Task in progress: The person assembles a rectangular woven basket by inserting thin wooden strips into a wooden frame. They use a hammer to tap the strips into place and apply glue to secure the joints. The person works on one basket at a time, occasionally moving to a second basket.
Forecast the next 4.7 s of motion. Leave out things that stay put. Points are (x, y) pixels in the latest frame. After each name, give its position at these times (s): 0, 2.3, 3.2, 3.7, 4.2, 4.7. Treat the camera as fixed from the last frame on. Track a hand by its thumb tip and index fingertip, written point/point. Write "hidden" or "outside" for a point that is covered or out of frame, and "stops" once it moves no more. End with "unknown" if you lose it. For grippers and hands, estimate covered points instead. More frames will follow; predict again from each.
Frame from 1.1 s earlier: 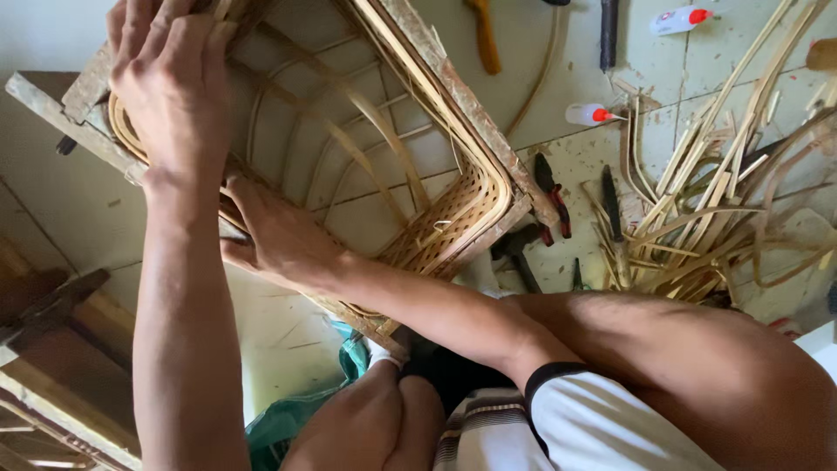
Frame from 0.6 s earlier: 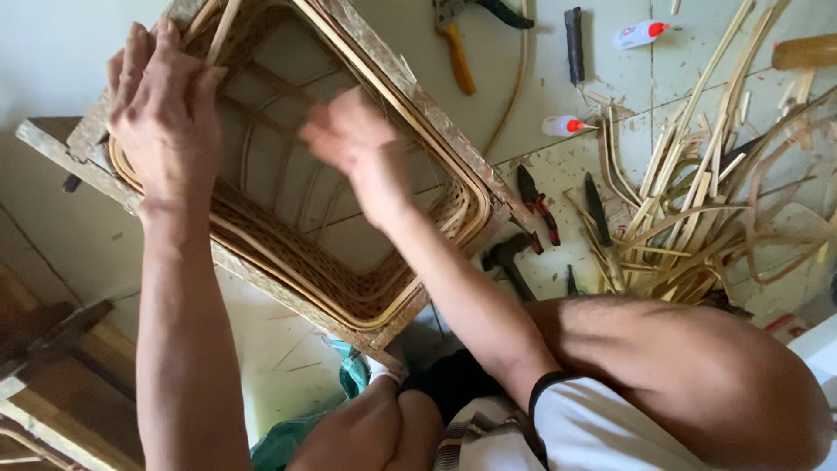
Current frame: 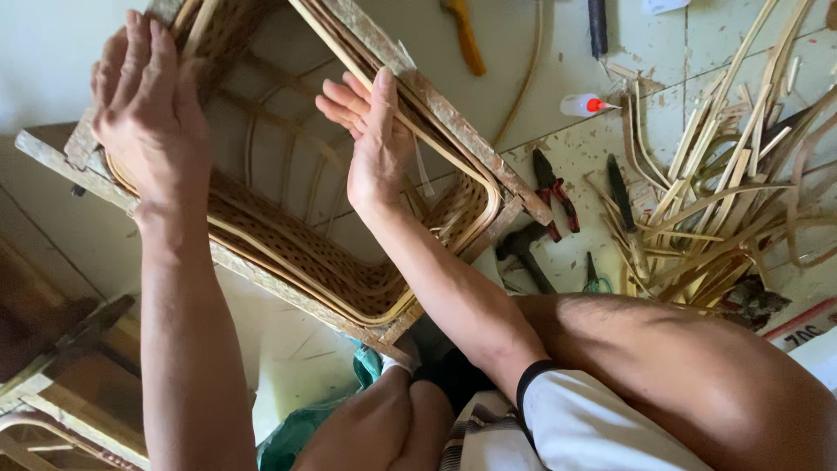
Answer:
woven basket in wooden frame: (301, 157) hidden (310, 162) (272, 149) (274, 152) (277, 156)
thin bamboo strip: (530, 72) (540, 44) (384, 114) (317, 68) (329, 80) (321, 80)
right hand: (390, 85)/(350, 78) (522, 69)/(531, 67) (265, 65)/(276, 67) (205, 44)/(172, 7) (220, 51)/(192, 27) (327, 137)/(315, 88)

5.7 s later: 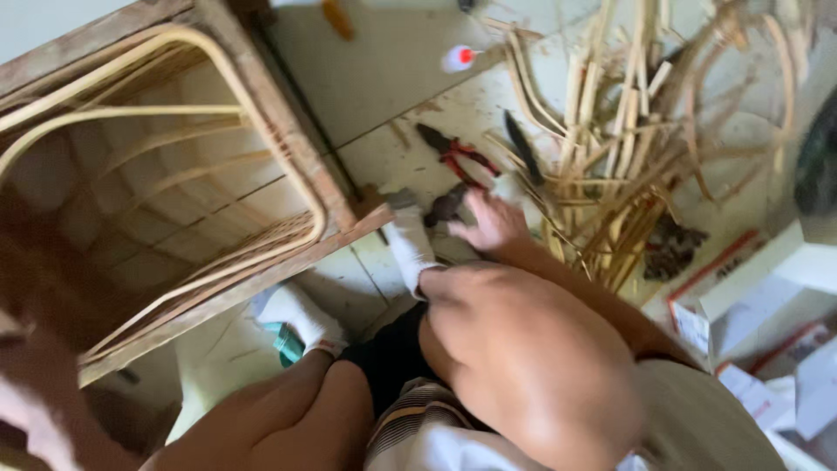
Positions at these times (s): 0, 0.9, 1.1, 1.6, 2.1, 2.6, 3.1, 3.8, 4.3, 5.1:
woven basket in wooden frame: (150, 190) (172, 172) (177, 169) (163, 169) (146, 163) (131, 169) (143, 171) (152, 192) (171, 189) (155, 188)
ball-peen hammer: (451, 212) (204, 236) (200, 275) (174, 274) (37, 250) outside outside (448, 116) (381, 139) (474, 218)
left hand: (39, 292)/(29, 324) (121, 286)/(86, 311) (117, 288)/(88, 311) (103, 277)/(32, 292) (82, 272)/outside (82, 270)/outside (92, 274)/outside (287, 282)/(250, 235) (281, 284)/(254, 247) (275, 289)/(235, 264)
right hand: (448, 350)/(433, 293) (98, 196)/(104, 243) (118, 241)/(113, 272) (86, 266)/(104, 279) (4, 287)/outside outside outside (404, 132)/(394, 116) (365, 153)/(360, 146) (465, 226)/(475, 208)

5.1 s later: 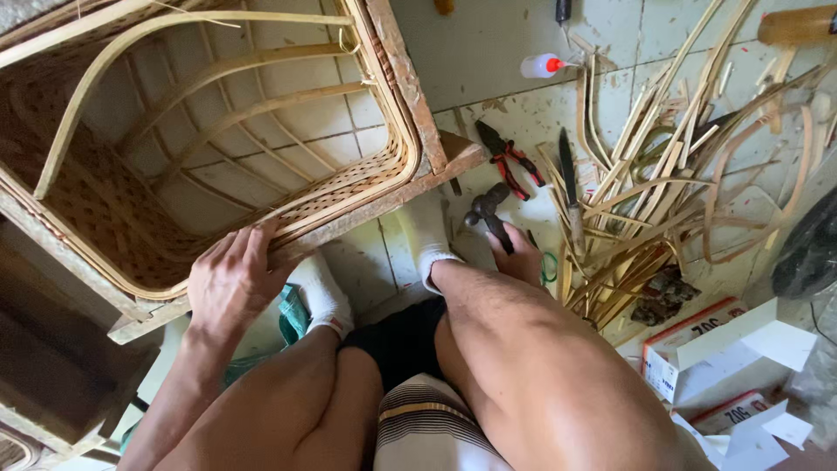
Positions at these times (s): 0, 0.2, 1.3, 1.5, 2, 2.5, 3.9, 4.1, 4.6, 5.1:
woven basket in wooden frame: (209, 124) (210, 127) (273, 138) (266, 131) (283, 144) (258, 129) hidden hidden hidden (206, 101)
straight bamboo strip: hidden hidden hidden hidden hidden (615, 154) (551, 219) (557, 264) stops
left hand: (304, 257)/(271, 223) (295, 260)/(271, 223) (287, 261)/(261, 239) (283, 264)/(254, 245) (290, 271)/(258, 221) (387, 189)/(386, 171) unknown
right hand: (489, 235)/(502, 220) (487, 230)/(502, 217) (591, 146)/(603, 135) (568, 116)/(582, 109) (609, 152)/(614, 153) (628, 129)/(634, 126) (554, 208)/(558, 196) (649, 176)/(651, 172) (622, 204)/(627, 191) (640, 17)/outside

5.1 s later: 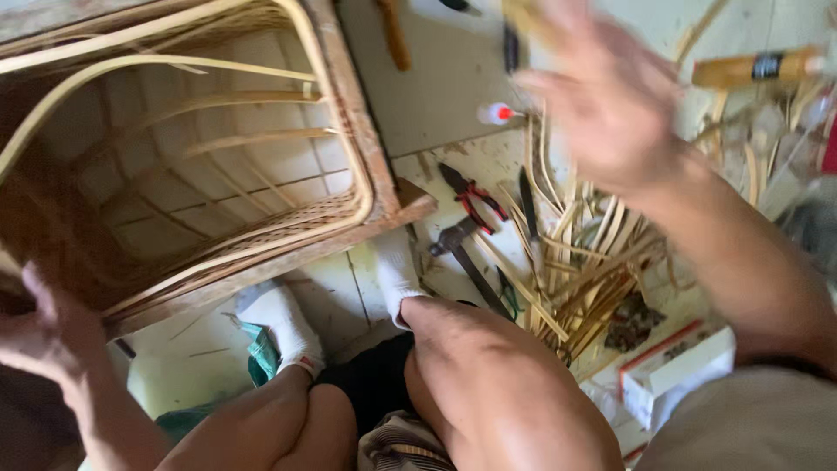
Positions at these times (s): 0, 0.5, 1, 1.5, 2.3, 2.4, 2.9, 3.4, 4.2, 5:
woven basket in wooden frame: (177, 150) (168, 153) (173, 139) (153, 120) (188, 159) (185, 158) (193, 179) (212, 177) (246, 186) (191, 174)
thin bamboo strip: (530, 20) (100, 132) (173, 125) (202, 141) (205, 159) stops
curved bamboo strip: (545, 164) (545, 164) (545, 164) (545, 164) (545, 164) (545, 164) (545, 164) (547, 154) (551, 140) (297, 109)
left hand: (38, 281)/outside (44, 265)/outside (41, 247)/outside (14, 228)/outside (95, 278)/(21, 273) (191, 292)/(100, 274) (287, 290)/(255, 249) (275, 300)/(258, 265) (265, 304)/(244, 279) (293, 295)/(273, 261)
right hand: (545, 89)/(557, 40) outside outside (38, 184)/(3, 188) (412, 149)/(406, 118) (444, 194)/(441, 167) (333, 269)/(307, 219) (343, 277)/(336, 239) (541, 140)/(542, 140) (251, 59)/(235, 24)

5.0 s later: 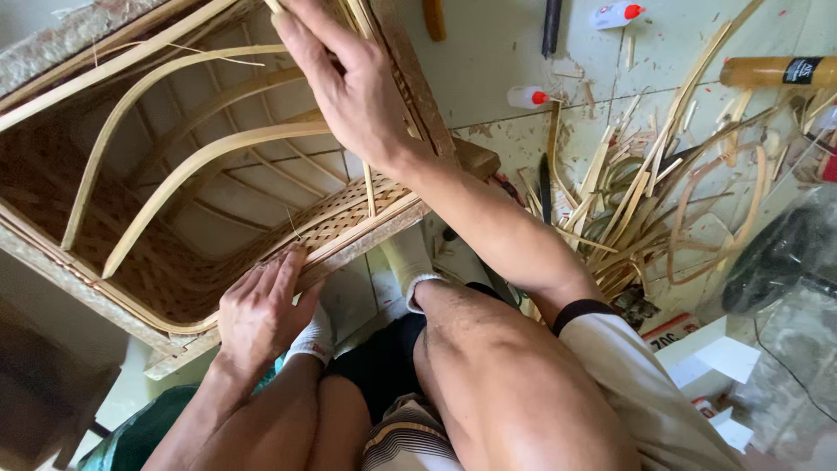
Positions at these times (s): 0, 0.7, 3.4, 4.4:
woven basket in wooden frame: (216, 150) (192, 149) (262, 148) (208, 165)
curved bamboo strip: (340, 92) (336, 76) (387, 150) (387, 150)
curved bamboo strip: (555, 150) (555, 150) (584, 129) (267, 132)
left hand: (316, 281)/(298, 247) (304, 266)/(289, 239) (235, 226)/(170, 138) (308, 288)/(288, 249)
right hand: (298, 33)/outside (293, 48)/(278, 6) (566, 105)/(571, 108) (199, 95)/(179, 47)

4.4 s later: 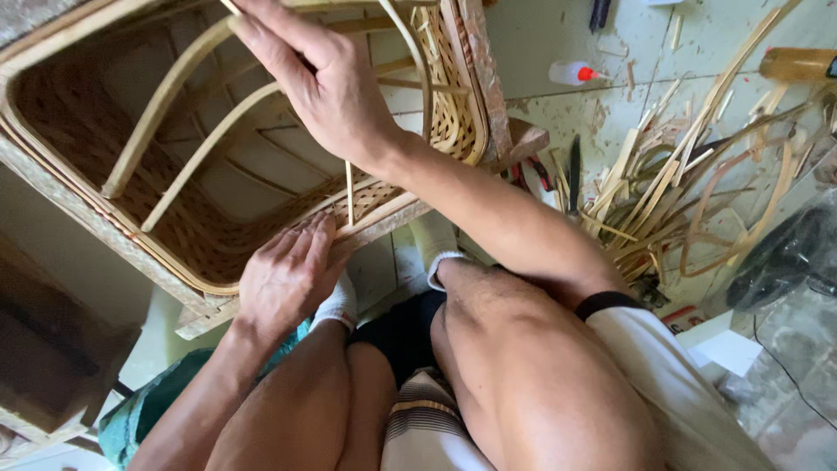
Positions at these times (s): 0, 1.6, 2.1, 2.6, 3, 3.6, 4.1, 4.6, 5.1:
woven basket in wooden frame: (249, 124) (270, 141) (285, 123) (313, 149) (322, 147) (274, 112) (279, 110) (296, 110) (295, 150)
curved bamboo strip: (320, 92) (394, 200) stops
thin bamboo strip: hidden hidden hidden (563, 194) (598, 166) (309, 106) (291, 97) (296, 83) (274, 190)
left hand: (343, 259)/(326, 218) (237, 274)/(217, 251) (336, 264)/(317, 229) (326, 268)/(306, 231) (320, 266)/(292, 230) (326, 266)/(308, 245) (333, 276)/(312, 233) (95, 56)/(141, 23) (222, 220)/(220, 188)
right hand: (253, 46)/outside (596, 200)/(604, 207) (621, 153)/(627, 149) (566, 195)/(568, 194) (608, 176)/(607, 177) (265, 57)/outside (212, 71)/(179, 15) (208, 76)/(184, 26) (381, 124)/(360, 90)

